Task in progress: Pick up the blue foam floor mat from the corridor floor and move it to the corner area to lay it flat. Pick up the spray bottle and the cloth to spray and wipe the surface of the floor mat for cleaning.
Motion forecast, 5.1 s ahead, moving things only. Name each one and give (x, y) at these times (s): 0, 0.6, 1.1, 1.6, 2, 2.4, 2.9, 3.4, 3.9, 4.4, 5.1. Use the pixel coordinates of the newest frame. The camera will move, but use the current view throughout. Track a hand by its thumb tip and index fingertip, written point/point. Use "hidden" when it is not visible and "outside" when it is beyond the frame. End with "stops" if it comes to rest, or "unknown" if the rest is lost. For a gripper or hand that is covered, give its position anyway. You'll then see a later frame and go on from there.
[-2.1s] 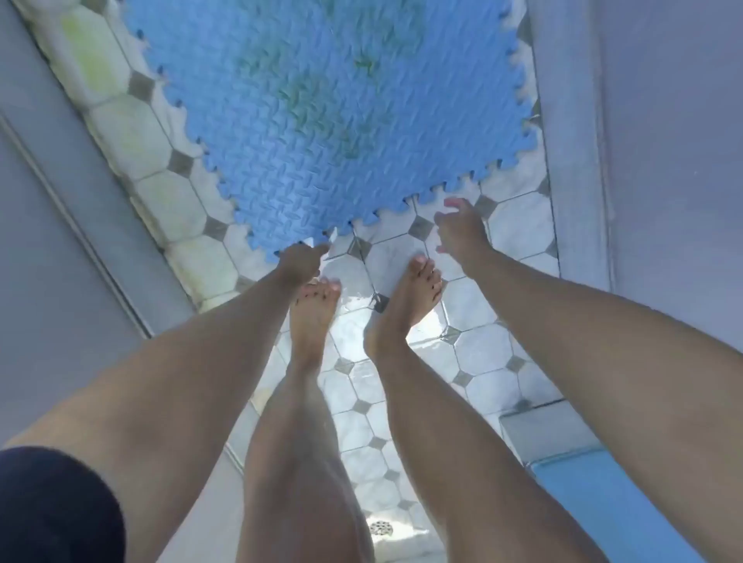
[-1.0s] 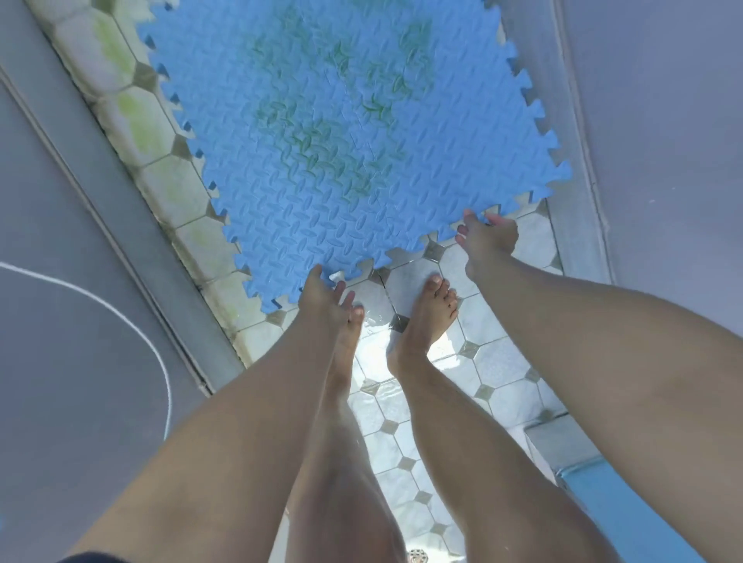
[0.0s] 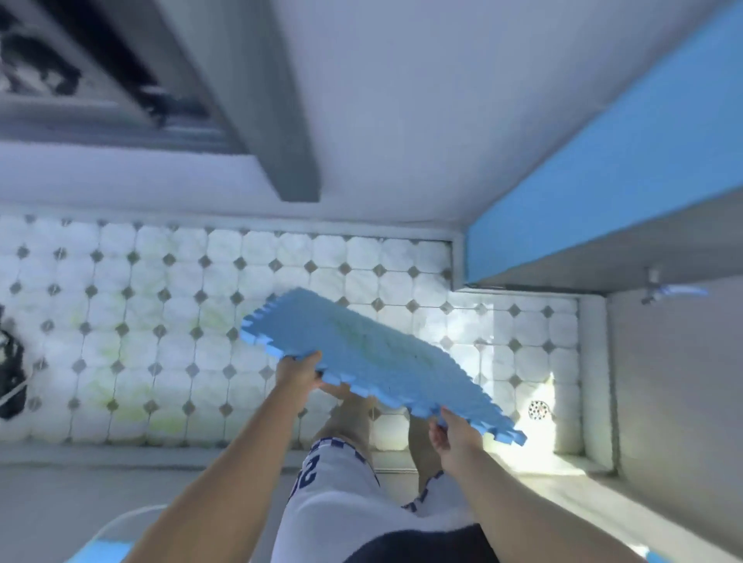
blue foam floor mat: (374, 358) (516, 384) (524, 394) (556, 395) (542, 377) (527, 374) (531, 376) (505, 372) stops
left hand: (321, 356)/(319, 348) (566, 375)/(538, 362) (633, 372)/(609, 355) (638, 368)/(607, 348) (619, 348)/(598, 332) (583, 351)/(563, 337) (612, 367)/(594, 345) outside outside outside outside
right hand: (437, 410)/(441, 419) (625, 510)/(624, 510) (670, 519)/(648, 516) (677, 515)/(663, 513) (623, 471)/(603, 472) (579, 460)/(564, 460) (609, 465)/(610, 464) outside outside outside outside

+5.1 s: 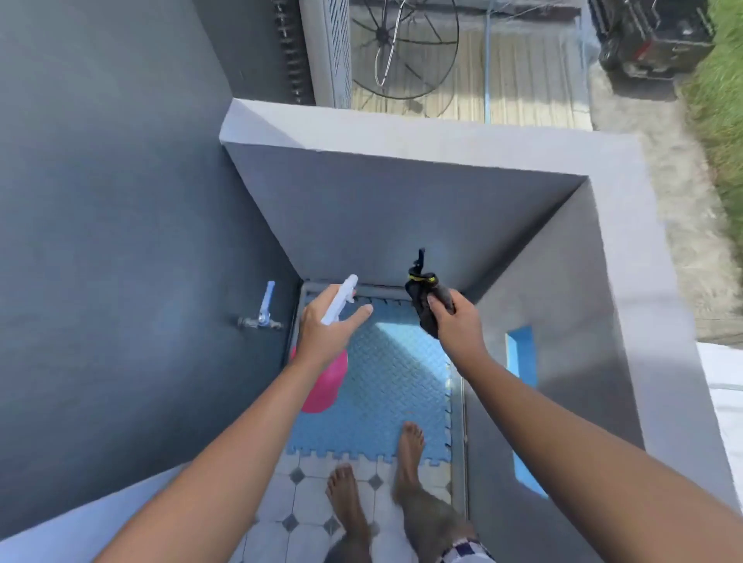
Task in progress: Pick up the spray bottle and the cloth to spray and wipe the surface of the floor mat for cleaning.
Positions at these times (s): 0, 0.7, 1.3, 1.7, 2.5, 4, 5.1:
pink spray bottle: (323, 366) (311, 443) (309, 423) (321, 422) (329, 420) (325, 423) (310, 448)
dark gray cloth: (428, 302) (391, 372) (419, 351) (429, 349) (433, 354) (425, 359) (372, 426)
left hand: (368, 307)/(357, 299) (340, 419)/(334, 403) (356, 407)/(340, 407) (362, 398)/(345, 399) (370, 399)/(350, 395) (369, 405)/(350, 402) (340, 409)/(327, 413)
right hand: (430, 300)/(428, 308) (391, 371)/(390, 369) (422, 352)/(421, 353) (434, 351)/(433, 349) (435, 360)/(439, 353) (427, 369)/(425, 359) (381, 424)/(365, 424)

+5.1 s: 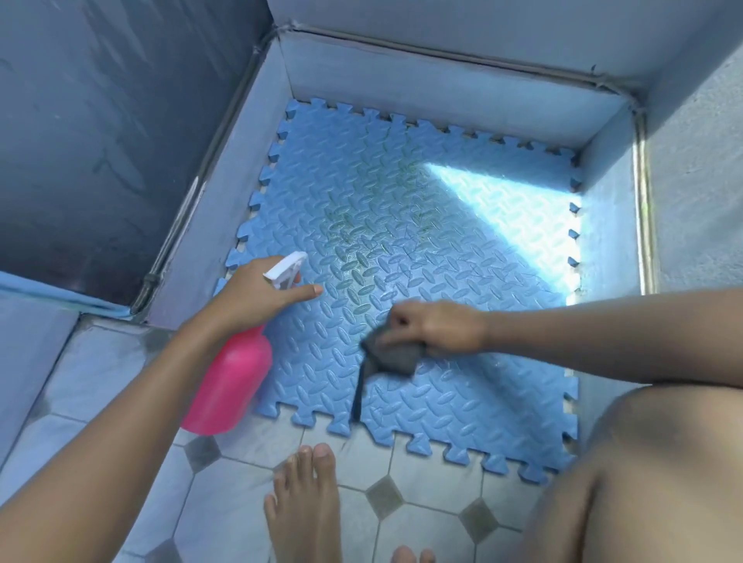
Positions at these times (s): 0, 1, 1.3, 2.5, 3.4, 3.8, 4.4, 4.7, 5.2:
pink spray bottle: (232, 369) (219, 366) (219, 368) (216, 367) (207, 364) (258, 302) (293, 290) (290, 293) (300, 284)
dark gray cloth: (392, 351) (364, 402) (368, 252) (330, 383) (316, 352) (401, 293) (529, 204) stops
left hand: (322, 287)/(286, 289) (284, 262)/(276, 275) (280, 260)/(268, 286) (278, 257)/(264, 269) (260, 253)/(257, 254) (336, 215)/(323, 221) (386, 238)/(342, 238) (373, 226)/(337, 230) (379, 210)/(343, 224)
right hand: (414, 348)/(379, 341) (381, 389)/(352, 387) (381, 256)/(360, 237) (352, 374)/(319, 365) (341, 341)/(313, 337) (426, 299)/(403, 277) (537, 225)/(550, 203) stops

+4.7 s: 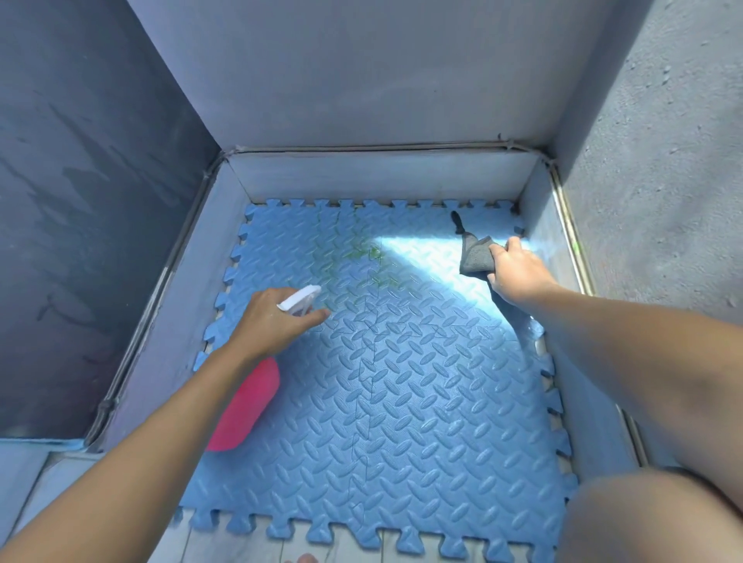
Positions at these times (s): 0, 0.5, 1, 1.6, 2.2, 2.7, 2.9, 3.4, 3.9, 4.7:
pink spray bottle: (246, 392) (255, 383) (264, 376) (266, 380) (258, 383) (287, 362) (298, 347) (296, 346) (287, 348) (281, 356)
dark gray cloth: (477, 257) (477, 256) (476, 257) (476, 257) (325, 390) (494, 235) (494, 236) (451, 207) (464, 206) (437, 229)
left hand: (324, 310)/(287, 321) (326, 295)/(291, 315) (325, 278)/(295, 300) (339, 288)/(306, 313) (319, 276)/(292, 302) (356, 271)/(322, 287) (358, 249)/(329, 272) (351, 246)/(319, 271) (332, 244)/(306, 269) (312, 256)/(292, 275)
right hand: (490, 275)/(497, 256) (489, 274)/(496, 252) (488, 275)/(496, 249) (486, 273)/(496, 250) (351, 394)/(328, 374) (500, 252)/(512, 241) (500, 253)/(510, 239) (445, 214)/(459, 203) (484, 221)/(478, 201) (448, 241)/(446, 232)

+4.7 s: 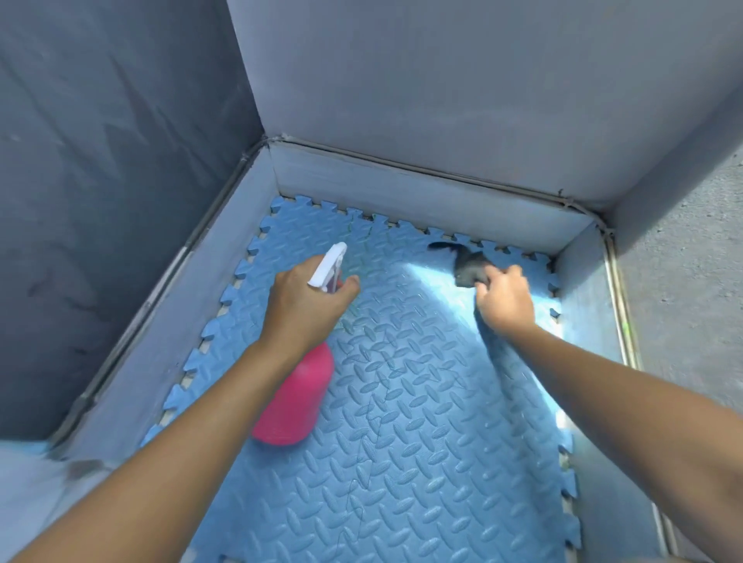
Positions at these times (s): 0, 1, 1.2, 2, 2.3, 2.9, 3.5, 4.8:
pink spray bottle: (295, 383) (218, 452) (217, 449) (210, 422) (219, 407) (226, 412) (203, 419) (202, 409)
dark gray cloth: (471, 268) (480, 273) (480, 273) (478, 272) (478, 273) (478, 272) (478, 272) (414, 234)
left hand: (350, 276)/(326, 294) (305, 330)/(267, 357) (310, 331)/(267, 352) (305, 315)/(260, 335) (311, 302)/(269, 321) (329, 329)/(281, 332) (322, 341)/(280, 351) (287, 300)/(248, 314)
right hand: (481, 284)/(479, 274) (489, 292)/(497, 280) (489, 293)/(497, 279) (487, 290)/(496, 278) (486, 291)/(496, 279) (487, 291)/(496, 279) (486, 290)/(495, 278) (422, 243)/(434, 245)

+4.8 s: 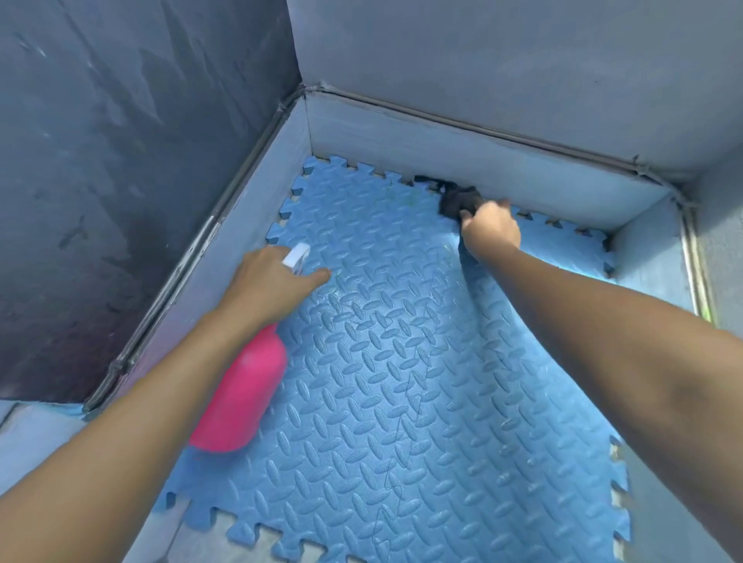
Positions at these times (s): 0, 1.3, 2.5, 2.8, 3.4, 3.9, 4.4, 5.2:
pink spray bottle: (241, 377) (233, 349) (254, 365) (248, 363) (232, 361) (157, 517) (124, 541) (79, 531)
dark gray cloth: (460, 202) (453, 212) (532, 253) (324, 390) (485, 232) (456, 225) (228, 428) (209, 421)
left hand: (329, 267)/(288, 280) (289, 217)/(259, 253) (346, 264)/(305, 277) (330, 253)/(291, 273) (294, 236)/(259, 263) (248, 356)/(191, 392) (166, 378)/(158, 394) outside
right hand: (468, 213)/(480, 215) (459, 225)/(457, 215) (534, 268)/(537, 259) (349, 410)/(329, 388) (495, 248)/(502, 242) (463, 237)/(473, 243) (259, 434)/(239, 412) (231, 447)/(217, 415)

